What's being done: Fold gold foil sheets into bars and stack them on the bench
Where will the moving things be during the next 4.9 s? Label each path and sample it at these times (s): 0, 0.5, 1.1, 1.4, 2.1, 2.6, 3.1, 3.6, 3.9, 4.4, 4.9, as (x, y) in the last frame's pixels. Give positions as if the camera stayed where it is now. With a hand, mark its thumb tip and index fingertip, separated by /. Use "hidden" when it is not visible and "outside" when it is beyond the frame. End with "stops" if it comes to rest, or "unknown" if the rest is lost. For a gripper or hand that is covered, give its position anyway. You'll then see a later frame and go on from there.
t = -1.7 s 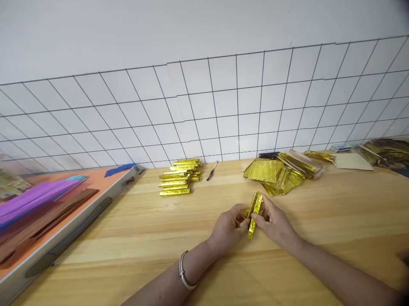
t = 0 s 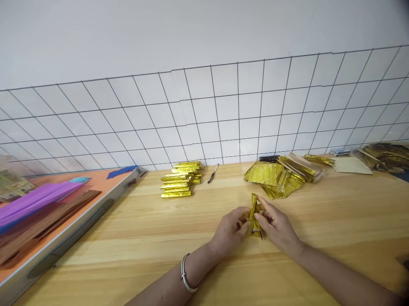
folded gold foil bar: (255, 216) (255, 216) (253, 214) (253, 215) (254, 215) (254, 215) (252, 217) (250, 218) (249, 217) stops
left hand: (250, 224)/(253, 214) (253, 224)/(254, 214) (247, 221)/(251, 199) (247, 221)/(252, 201) (246, 220)/(253, 201) (249, 222)/(252, 200) (250, 221)/(250, 198) (253, 219)/(250, 198) (251, 218)/(253, 202) (251, 217)/(253, 207) (249, 217)/(251, 213)
right hand: (258, 214)/(257, 196) (258, 215)/(257, 197) (257, 219)/(256, 200) (257, 218)/(256, 200) (256, 219)/(255, 200) (256, 219)/(257, 199) (259, 218)/(256, 199) (258, 218)/(252, 208) (256, 218)/(256, 209) (259, 214)/(256, 200) (257, 212)/(257, 210)

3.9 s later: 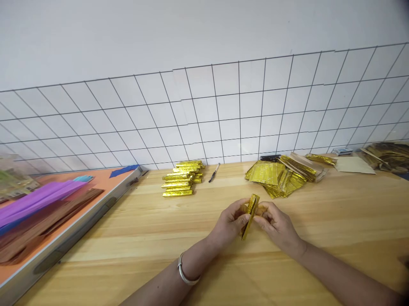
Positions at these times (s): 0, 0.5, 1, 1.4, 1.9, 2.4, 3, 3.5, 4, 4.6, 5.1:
folded gold foil bar: (250, 216) (248, 216) (247, 215) (248, 202) (252, 197) (244, 199) (234, 208) (247, 225) stops
left hand: (252, 217)/(254, 201) (252, 216)/(254, 206) (250, 216)/(251, 212) (230, 196)/(229, 198) (232, 200)/(231, 201) (239, 204)/(238, 196) (237, 208)/(237, 193) (248, 228)/(254, 210) (249, 221)/(250, 215) (248, 223)/(252, 215) (248, 224)/(255, 213)
right hand: (257, 217)/(257, 208) (260, 214)/(257, 199) (258, 211)/(258, 209) (267, 200)/(267, 200) (271, 198)/(271, 197) (261, 207)/(262, 208) (258, 213)/(255, 211) (261, 221)/(249, 210) (260, 219)/(254, 207) (261, 223)/(256, 212) (261, 220)/(257, 214)

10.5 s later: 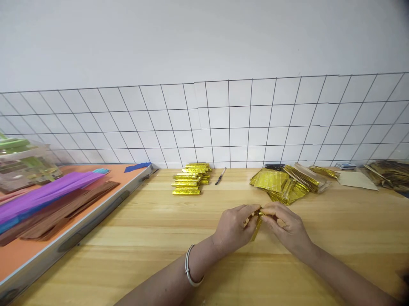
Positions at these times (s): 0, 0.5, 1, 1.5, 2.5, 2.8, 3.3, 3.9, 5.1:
left hand: (255, 219)/(261, 208) (254, 219)/(261, 214) (253, 214)/(258, 213) (254, 213)/(260, 213) (254, 216)/(262, 214) (253, 214)/(260, 214) (251, 215)/(259, 216) (254, 215)/(258, 212) (255, 216)/(268, 217)

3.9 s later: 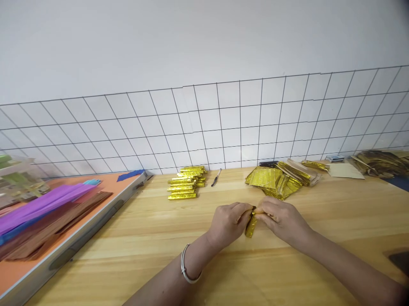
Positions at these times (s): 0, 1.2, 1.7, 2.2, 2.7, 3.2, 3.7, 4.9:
folded gold foil bar: (251, 223) (249, 223) (251, 224) (250, 222) (251, 222) (253, 221) (251, 214) (246, 214)
left hand: (248, 212)/(253, 209) (250, 213)/(262, 213) (254, 217)/(259, 203) (254, 216)/(258, 204) (256, 217)/(259, 206) (267, 231)/(264, 214) (256, 223)/(256, 215) (240, 216)/(243, 210)
right hand: (259, 214)/(258, 217) (259, 215)/(255, 216) (260, 213)/(257, 213) (259, 214)/(254, 210) (258, 216)/(252, 207) (259, 216)/(253, 210) (260, 211)/(259, 211) (259, 215)/(258, 207)

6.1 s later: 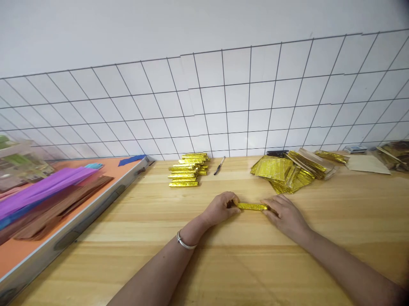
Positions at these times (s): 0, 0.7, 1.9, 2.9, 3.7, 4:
folded gold foil bar: (251, 207) (252, 207) (258, 212) (239, 210) (248, 203) (254, 201)
left hand: (240, 210)/(237, 206) (239, 210)/(238, 203) (263, 220)/(263, 212) (220, 211)/(227, 197) (231, 206)/(232, 201) (234, 204)/(240, 199)
right hand: (266, 210)/(261, 201) (268, 211)/(263, 206) (261, 220)/(258, 218) (266, 209)/(260, 202) (265, 207)/(262, 199) (268, 206)/(266, 196)

